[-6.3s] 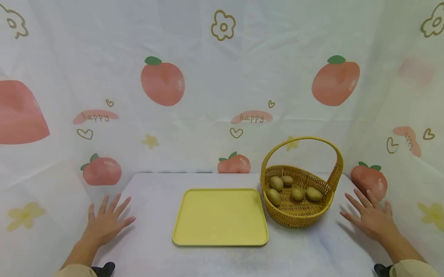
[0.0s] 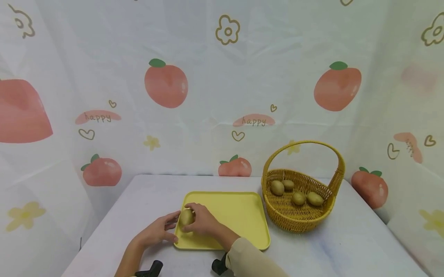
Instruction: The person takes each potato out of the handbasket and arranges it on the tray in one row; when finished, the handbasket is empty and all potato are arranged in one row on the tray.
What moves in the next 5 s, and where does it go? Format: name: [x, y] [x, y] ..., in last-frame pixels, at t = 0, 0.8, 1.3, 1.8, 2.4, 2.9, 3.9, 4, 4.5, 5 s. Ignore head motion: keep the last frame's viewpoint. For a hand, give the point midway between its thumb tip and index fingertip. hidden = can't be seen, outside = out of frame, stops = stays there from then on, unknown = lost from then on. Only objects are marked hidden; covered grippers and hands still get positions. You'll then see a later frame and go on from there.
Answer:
yellow-brown potato: [298, 199] [298, 199] [298, 199] [298, 199] [298, 199] [296, 199] [285, 197] [283, 195] [276, 195] [257, 210]
right hand: [181, 221] [211, 213] [250, 192] [276, 179] [285, 190] [284, 198] [280, 201] [279, 199] [269, 199] [251, 215]

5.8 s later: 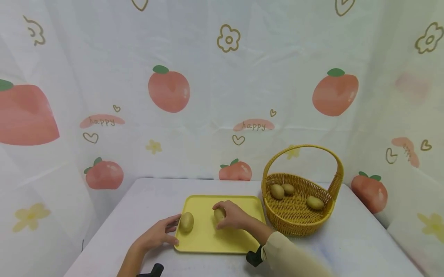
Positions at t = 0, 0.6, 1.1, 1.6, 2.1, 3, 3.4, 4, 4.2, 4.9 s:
yellow-brown potato: [220, 216] [202, 219] [200, 222] stops
yellow-brown potato: [288, 189] [288, 189] [288, 189] [288, 189] [288, 189] [288, 189] [288, 189] [287, 189] [286, 187] [265, 198]
right hand: [213, 222] [193, 221] [194, 220] [219, 211] [262, 193] [280, 181] [282, 190] [284, 193] [282, 190] [259, 200]

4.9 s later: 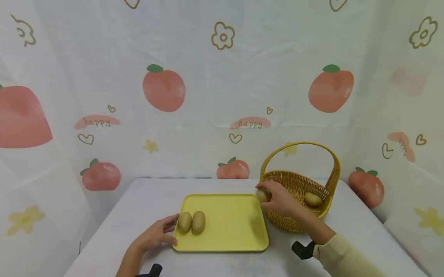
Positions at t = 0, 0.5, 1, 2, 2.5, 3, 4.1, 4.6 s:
yellow-brown potato: [263, 196] [228, 217] [211, 222] stops
right hand: [257, 198] [222, 219] [206, 223] [228, 207] [263, 189] [271, 183] [272, 196] [271, 196]

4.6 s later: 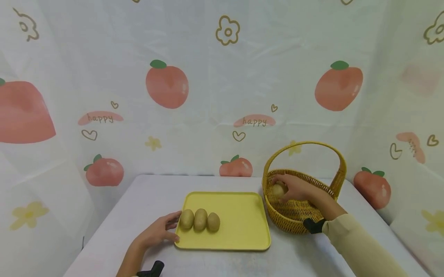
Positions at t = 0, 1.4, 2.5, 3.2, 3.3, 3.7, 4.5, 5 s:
yellow-brown potato: [278, 190] [227, 223] stops
yellow-brown potato: [317, 199] [317, 199] [317, 199] [317, 199] [317, 199] [317, 199] [301, 206] [285, 200]
right hand: [275, 195] [225, 226] [267, 191] [289, 177] [292, 180] [296, 190] [290, 210] [280, 204]

